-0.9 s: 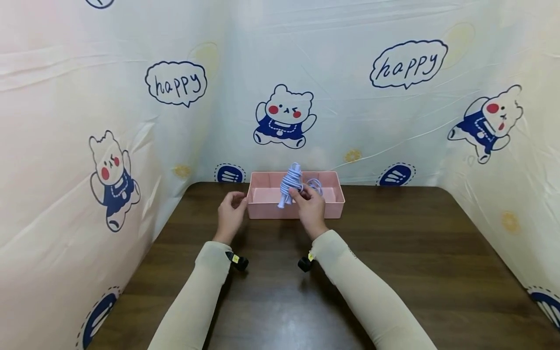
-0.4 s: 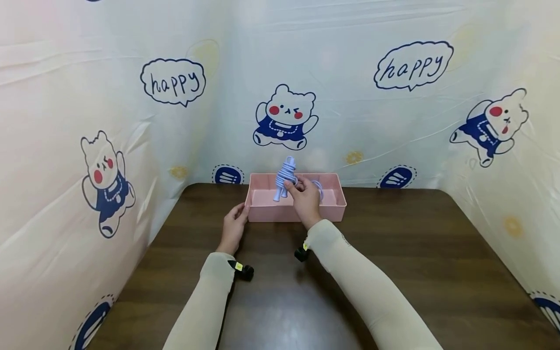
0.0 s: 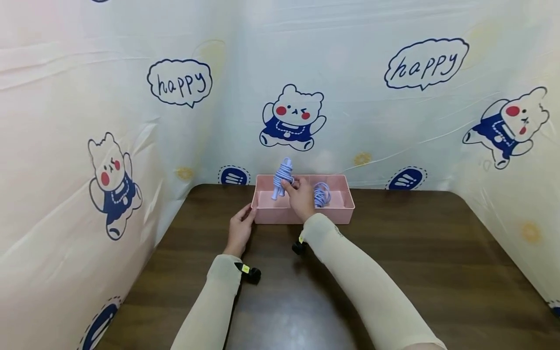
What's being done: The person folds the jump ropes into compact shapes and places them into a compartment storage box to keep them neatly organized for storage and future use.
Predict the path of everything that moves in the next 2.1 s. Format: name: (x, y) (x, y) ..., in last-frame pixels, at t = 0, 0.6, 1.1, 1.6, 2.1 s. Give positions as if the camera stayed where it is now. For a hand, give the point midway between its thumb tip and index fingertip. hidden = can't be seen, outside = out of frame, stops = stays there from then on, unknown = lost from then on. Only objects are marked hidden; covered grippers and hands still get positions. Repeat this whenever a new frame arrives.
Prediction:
bundled light blue jump rope: (283, 177) (273, 180) (264, 192) stops
right hand: (278, 179) (266, 180) (258, 190) (256, 197) (258, 197)

